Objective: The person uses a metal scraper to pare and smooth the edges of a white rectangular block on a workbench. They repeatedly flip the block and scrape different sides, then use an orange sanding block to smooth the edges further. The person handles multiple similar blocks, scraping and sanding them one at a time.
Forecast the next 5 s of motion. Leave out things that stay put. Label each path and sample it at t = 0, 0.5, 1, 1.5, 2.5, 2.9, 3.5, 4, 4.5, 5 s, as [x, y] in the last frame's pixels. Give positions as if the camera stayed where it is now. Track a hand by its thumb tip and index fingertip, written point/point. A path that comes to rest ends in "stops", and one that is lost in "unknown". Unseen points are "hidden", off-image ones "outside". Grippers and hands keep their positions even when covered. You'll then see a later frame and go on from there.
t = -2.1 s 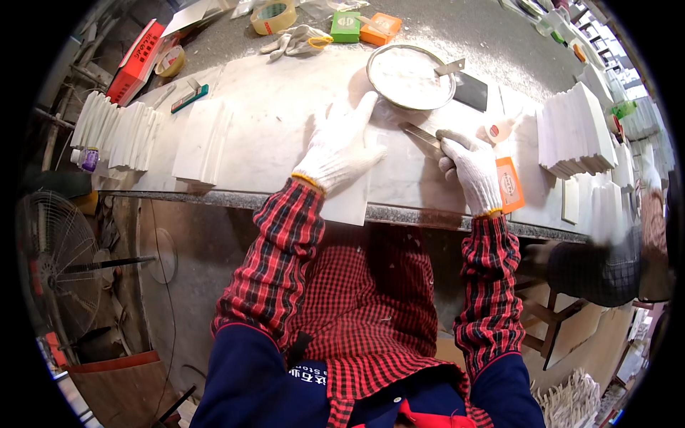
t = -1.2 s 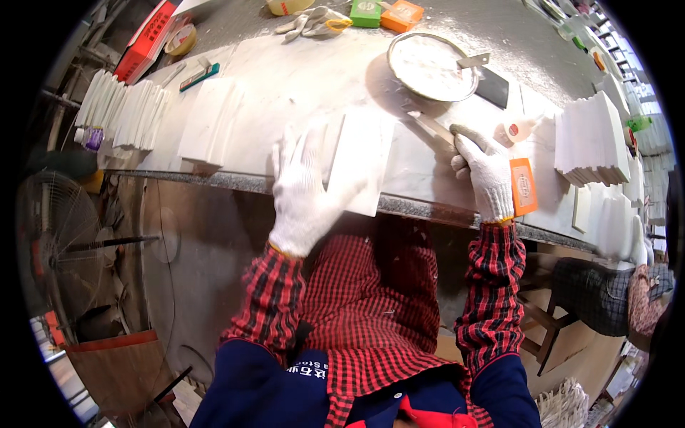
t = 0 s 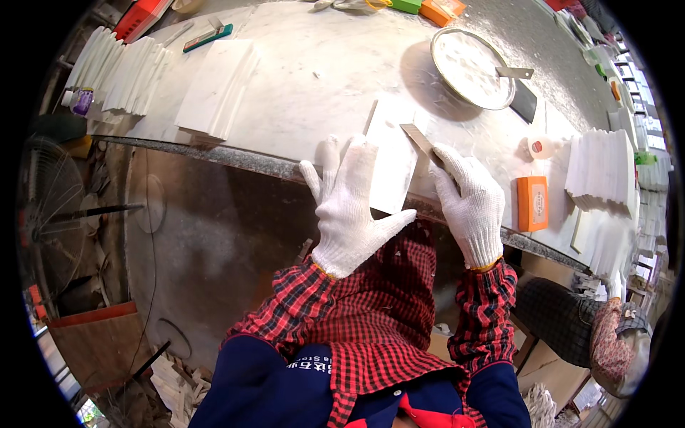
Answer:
metal scraper blade: [421, 142] [409, 139] [409, 138] [410, 143] [431, 153] [439, 157] [436, 155] [437, 155] [438, 154] hidden
small white glue bottle with red label: [538, 147] [538, 147] [538, 147] [538, 147] [531, 135] [452, 118] [330, 161] [336, 155] stops
left hand: [403, 216]/[369, 143] [406, 216]/[374, 147] [403, 216]/[372, 148] [400, 218]/[367, 148] [526, 145]/[523, 119] [458, 120]/[439, 94] [331, 145]/[328, 133] [336, 135]/[339, 134] [334, 135]/[336, 130] [332, 134]/[328, 127]
right hand: [445, 171]/[443, 149] [440, 171]/[432, 145] [437, 167]/[432, 144] [440, 172]/[434, 149] [454, 179]/[456, 175] [451, 177]/[454, 159] [455, 184]/[458, 165] stops

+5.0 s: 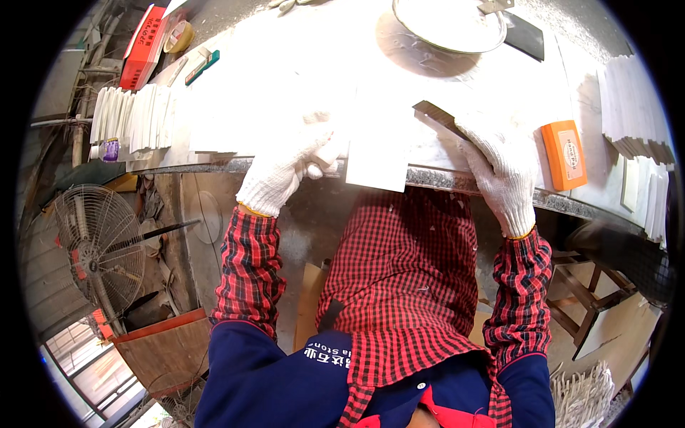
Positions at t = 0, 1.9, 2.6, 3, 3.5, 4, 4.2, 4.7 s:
white rectangular marble tile: [379, 139] [379, 139] [377, 123] [362, 113] [355, 104] [368, 107] [374, 109] [372, 124]
metal scraper blade: hidden [434, 116] [443, 111] [489, 68] [490, 80] [452, 79] [449, 74] [440, 67]
small white glue bottle with red label: [329, 141] [288, 26] [292, 19] stops
left hand: [321, 124]/[325, 117] [296, 41]/[261, 18] [385, 159]/[354, 99] [358, 159]/[325, 86] [336, 153]/[310, 66] [353, 150]/[334, 85] [368, 134]/[346, 60] [412, 92]/[396, 40]

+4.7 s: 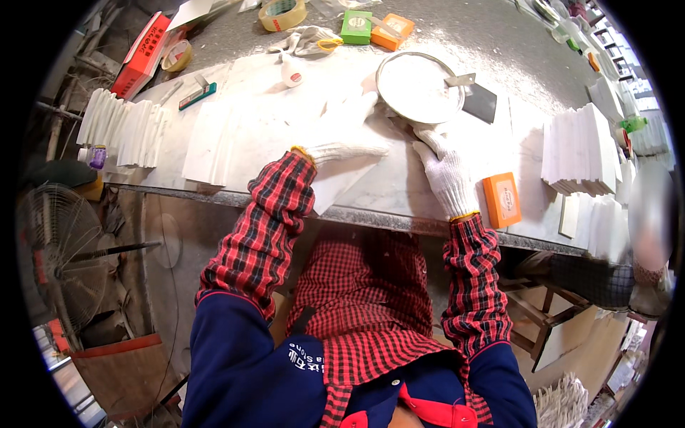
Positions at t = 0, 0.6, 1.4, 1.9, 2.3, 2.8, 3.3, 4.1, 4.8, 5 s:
white rectangular marble tile: [345, 173] [342, 168] [352, 168] [397, 110] [418, 92] [340, 158] [281, 178] [329, 182] [348, 175] [344, 175]
metal scraper blade: [406, 128] [401, 126] [397, 150] [439, 93] [499, 96] [431, 184] [410, 174] [441, 150] [438, 147] [423, 143]
left hand: [380, 149]/[373, 101] [361, 138]/[354, 92] [342, 198]/[317, 134] [382, 140]/[360, 65] [387, 95]/[382, 88] [324, 197]/[304, 130] [281, 214]/[250, 172] [313, 213]/[307, 169] [329, 200]/[332, 157] [330, 201]/[333, 157]
right hand: [417, 144]/[418, 134] [416, 146]/[419, 134] [414, 173]/[416, 155] [460, 126]/[459, 103] [505, 130]/[517, 112] [442, 205]/[448, 183] [431, 183]/[430, 175] [451, 165]/[454, 158] [432, 156]/[439, 154] [421, 149]/[428, 144]

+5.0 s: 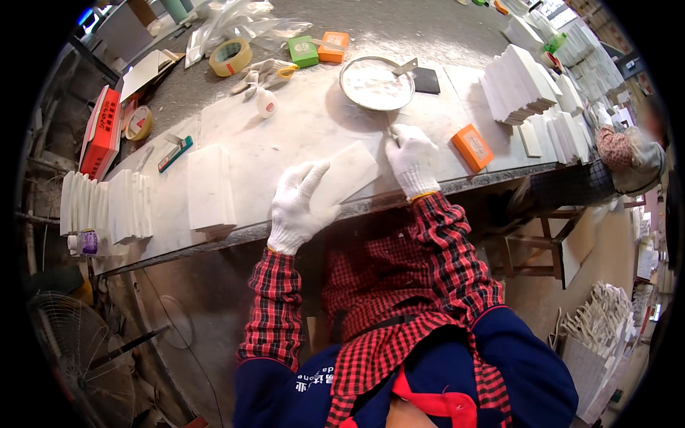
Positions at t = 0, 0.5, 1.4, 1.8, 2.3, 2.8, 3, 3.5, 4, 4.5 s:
white rectangular marble tile: [340, 177] [342, 176] [341, 176] [367, 170] [362, 173] [359, 176] [356, 180] [370, 177] [364, 174] [360, 172]
metal scraper blade: [391, 131] [399, 123] [382, 132] [392, 117] [391, 145] [381, 150] [381, 154] [386, 161] [441, 135] [421, 153]
left hand: [335, 205]/[327, 164] [332, 204]/[326, 164] [329, 208]/[327, 166] [350, 199]/[358, 156] [370, 193]/[354, 157] [347, 191]/[338, 165] [338, 197]/[329, 173] [376, 187]/[375, 163] [375, 192]/[361, 172] [422, 214]/[427, 191]
right hand: [391, 135]/[395, 130] [400, 132]/[402, 128] [401, 133]/[397, 126] [407, 123]/[403, 116] [408, 152]/[404, 146] [399, 157]/[396, 150] [401, 160]/[393, 151] [406, 168]/[397, 160] [452, 150]/[446, 134] [435, 167]/[428, 151]

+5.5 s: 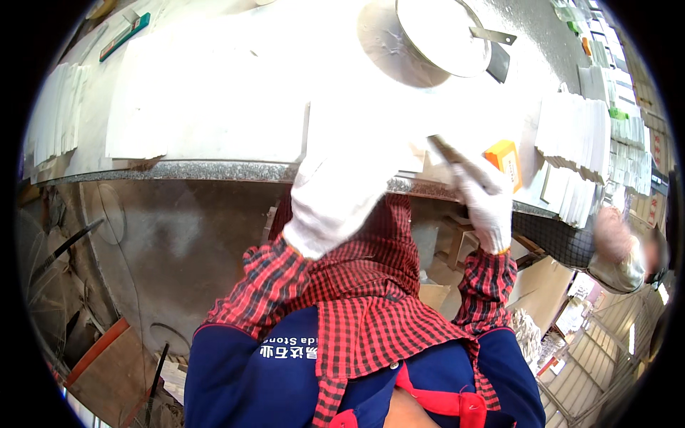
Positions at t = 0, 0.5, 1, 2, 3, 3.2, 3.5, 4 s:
white rectangular marble tile: [369, 134] [369, 134] [372, 140] [420, 251] [423, 252] [420, 253] [416, 246] [423, 240]
metal scraper blade: [445, 150] [487, 70] [471, 63] stops
left hand: [377, 179]/[390, 165] [437, 242]/[462, 221] [340, 172]/[363, 108] [405, 271]/[407, 240] [412, 280]/[407, 238] [408, 277]/[404, 237] [403, 270]/[395, 232] [408, 280]/[404, 240]
right hand: [457, 170]/[450, 152] [504, 81]/[497, 64] [507, 162]/[503, 145] [462, 206]/[438, 188] [425, 251]/[458, 221] [443, 236]/[445, 216] [435, 232]/[438, 211] [421, 241]/[439, 207]

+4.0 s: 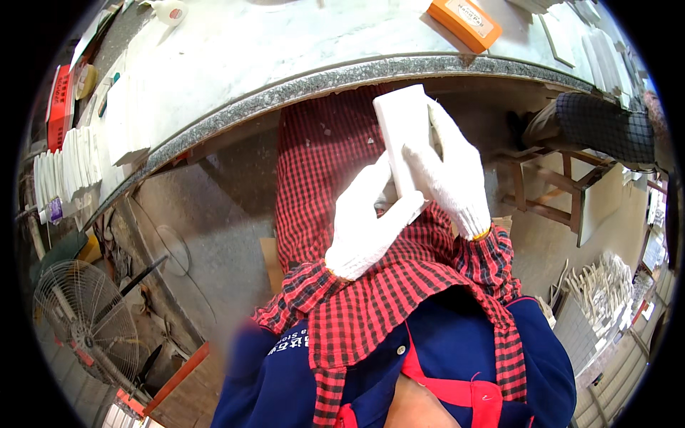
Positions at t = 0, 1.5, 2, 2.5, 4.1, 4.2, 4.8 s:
white rectangular marble tile: [407, 139] [391, 157] [335, 111] [318, 100] [325, 104] [325, 101] [309, 70]
left hand: [415, 201]/[394, 152] [375, 166]/[379, 137] [283, 66]/[301, 48] [221, 58]/[284, 35] [301, 78]/[300, 50] [301, 75]/[300, 47] [288, 48]/[287, 23]
right hand: [404, 140]/[424, 101] [417, 152]/[391, 148] [374, 122]/[367, 127] [357, 111]/[354, 124] [369, 119]/[364, 113] [369, 116]/[365, 111] outside

